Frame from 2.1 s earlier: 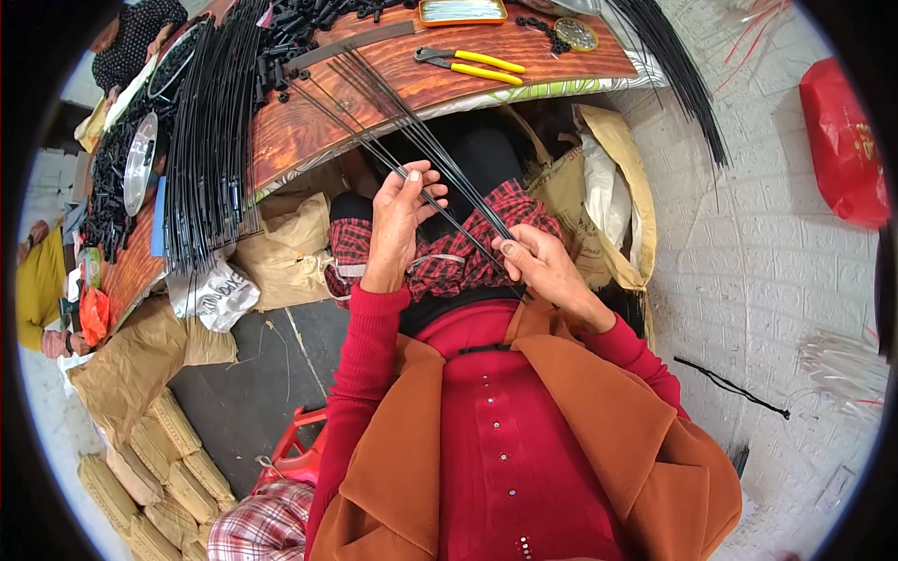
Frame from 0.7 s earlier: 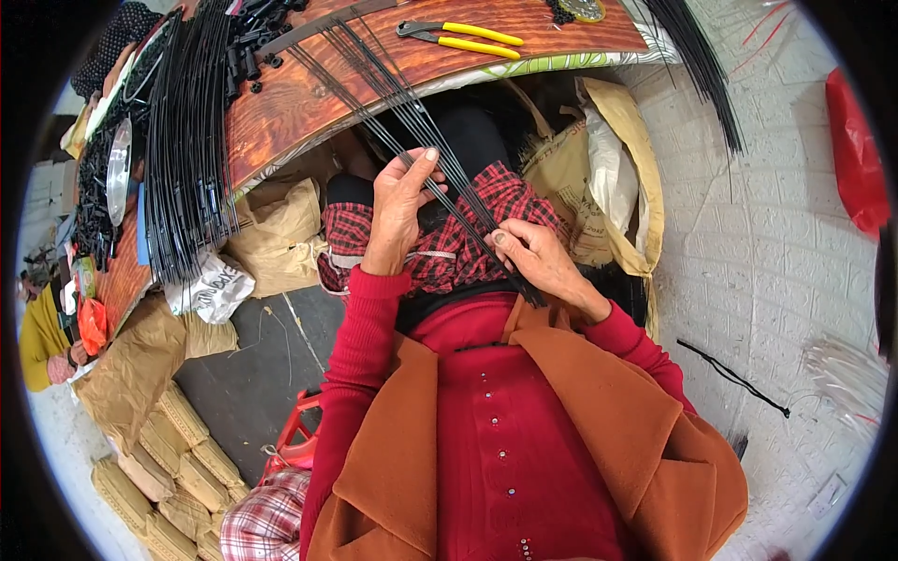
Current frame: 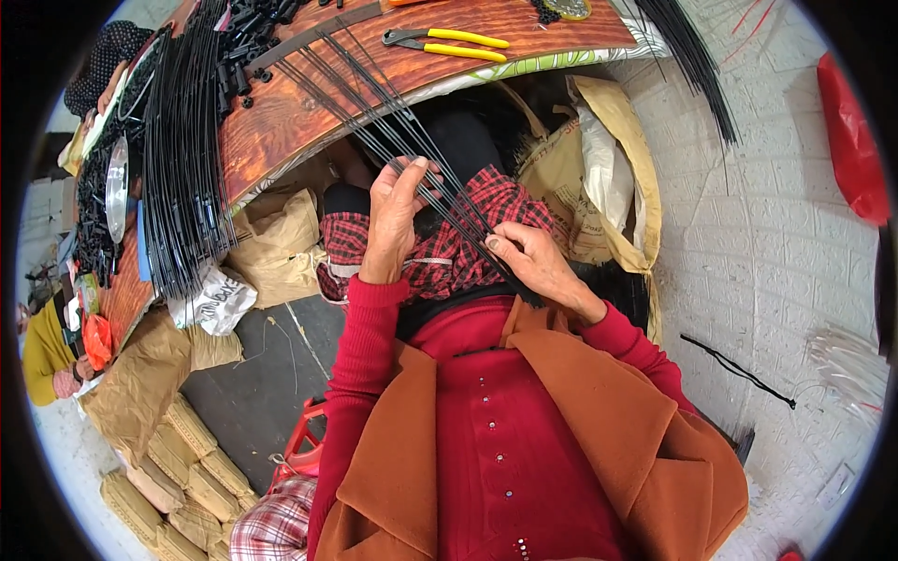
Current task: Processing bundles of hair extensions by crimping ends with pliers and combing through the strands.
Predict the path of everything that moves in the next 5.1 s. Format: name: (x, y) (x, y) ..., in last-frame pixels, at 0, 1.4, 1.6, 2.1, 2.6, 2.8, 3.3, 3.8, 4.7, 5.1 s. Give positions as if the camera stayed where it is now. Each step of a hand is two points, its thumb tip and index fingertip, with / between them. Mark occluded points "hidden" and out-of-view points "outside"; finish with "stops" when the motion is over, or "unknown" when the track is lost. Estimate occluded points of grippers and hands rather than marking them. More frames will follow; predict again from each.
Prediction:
bundle of thin black rods: (428, 171) (430, 178) (427, 174) (397, 178) (391, 172) (391, 159) (400, 154) (390, 145) (395, 134) (369, 144)
left hand: (432, 167)/(433, 170) (448, 171)/(447, 166) (448, 170)/(447, 164) (408, 153)/(412, 145) (405, 151)/(409, 146) (394, 127)/(404, 122) (390, 116)/(423, 115) (387, 120)/(412, 115) (379, 147)/(390, 146) (387, 142)/(388, 115)
right hand: (502, 256)/(514, 268) (555, 236)/(545, 241) (516, 233)/(506, 234) (456, 230)/(448, 250) (450, 225)/(439, 239) (443, 206)/(432, 223) (432, 179)/(414, 197) (423, 155)/(407, 179) (409, 148)/(407, 167) (389, 155)/(392, 186)

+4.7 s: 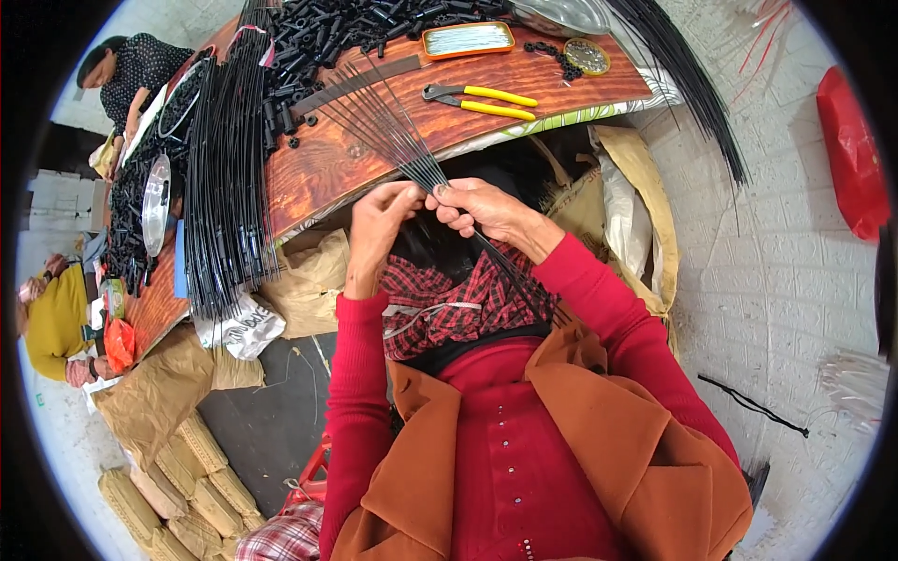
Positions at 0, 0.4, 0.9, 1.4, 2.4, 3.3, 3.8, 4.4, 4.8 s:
bundle of thin black rods: (432, 182) (410, 192) (431, 127) (395, 166) (389, 190) (390, 186) (392, 173) (382, 158) (377, 149)
left hand: (418, 194)/(427, 193) (426, 191)/(427, 164) (430, 212)/(442, 203) (358, 107)/(371, 93) (412, 229)/(417, 168) (424, 195)/(434, 150) (422, 185)/(430, 154) (403, 200)/(384, 125) (365, 163)/(371, 149)
right hand: (445, 197)/(443, 214) (430, 205)/(431, 233) (468, 141)/(461, 183) (412, 195)/(409, 212) (413, 225)/(408, 235) (433, 217)/(432, 191) (402, 196)/(394, 163) (397, 191)/(398, 175) (399, 182)/(396, 167)

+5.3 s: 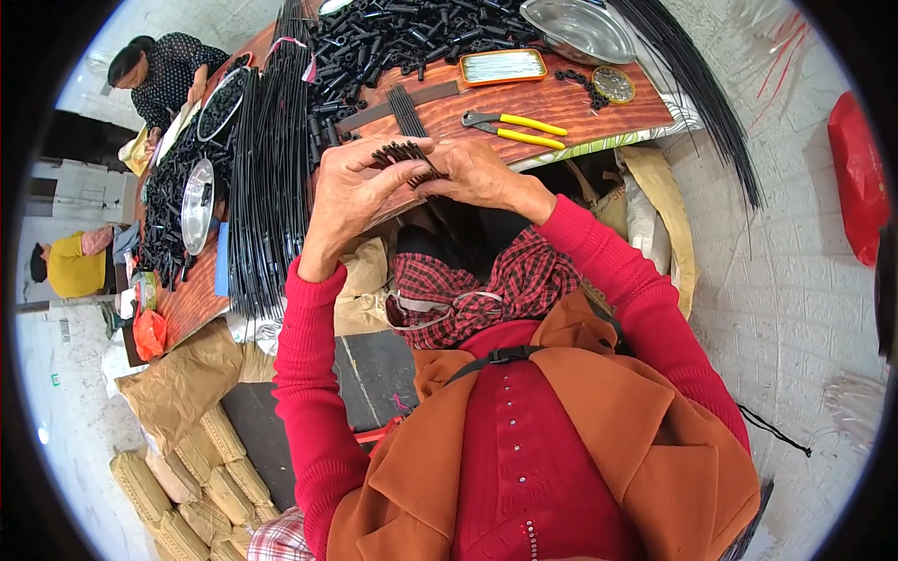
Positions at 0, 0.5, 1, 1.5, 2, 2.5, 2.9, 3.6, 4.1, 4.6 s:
single thin black rod: hidden hidden hidden hidden hidden hidden hidden hidden (451, 140) (501, 129)
left hand: (424, 176)/(430, 158) (423, 170)/(430, 155) (427, 165)/(430, 151) (434, 169)/(432, 155) (430, 166)/(427, 153) (434, 166)/(431, 152) (433, 165)/(431, 150) (431, 167)/(429, 156) (418, 166)/(422, 155) (398, 175)/(400, 167)
right hand: (433, 200)/(442, 183) (439, 199)/(439, 181) (446, 154)/(433, 127) (435, 148)/(431, 137) (429, 149)/(425, 136) (427, 150)/(424, 138) (427, 153)/(422, 140) (446, 151)/(443, 135) (459, 156)/(471, 150) (511, 120)/(510, 128)

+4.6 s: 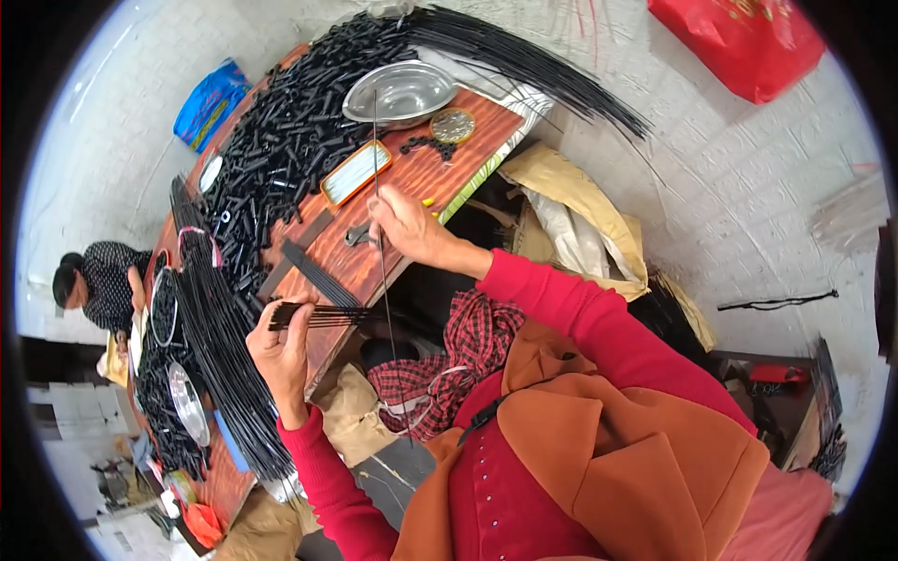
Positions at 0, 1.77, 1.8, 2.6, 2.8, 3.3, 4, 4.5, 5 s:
short silver wire pin: hidden hidden hidden hidden hidden (310, 170) (310, 221) (313, 278) (312, 276)
left hand: (316, 321)/(315, 314) (316, 349)/(313, 338) (316, 348)/(313, 338) (324, 335)/(321, 325) (322, 333)/(318, 322) (316, 330)/(312, 321) (327, 312)/(325, 303) (337, 301)/(334, 286) (339, 299)/(337, 284)
right hand: (384, 220)/(388, 224) (445, 144)/(440, 143) (441, 151)/(437, 151) (373, 183)/(378, 182) (369, 185)/(372, 182) (339, 177)/(342, 175) (365, 265)/(332, 280) (369, 251)/(338, 263) (364, 253)/(334, 265)

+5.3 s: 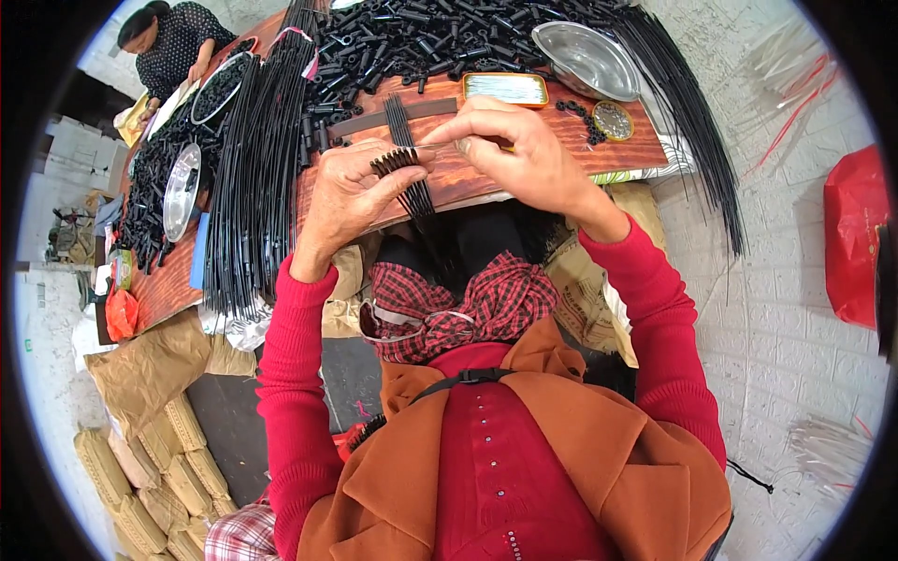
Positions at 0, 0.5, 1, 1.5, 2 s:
left hand: (426, 183)/(430, 170) (436, 185)/(446, 164) (434, 185)/(444, 156) (434, 188)/(435, 162) (439, 192)/(442, 163)
right hand: (481, 160)/(447, 152) (474, 154)/(445, 149) (468, 150)/(445, 145) (458, 149)/(442, 145) (409, 156)/(401, 141)

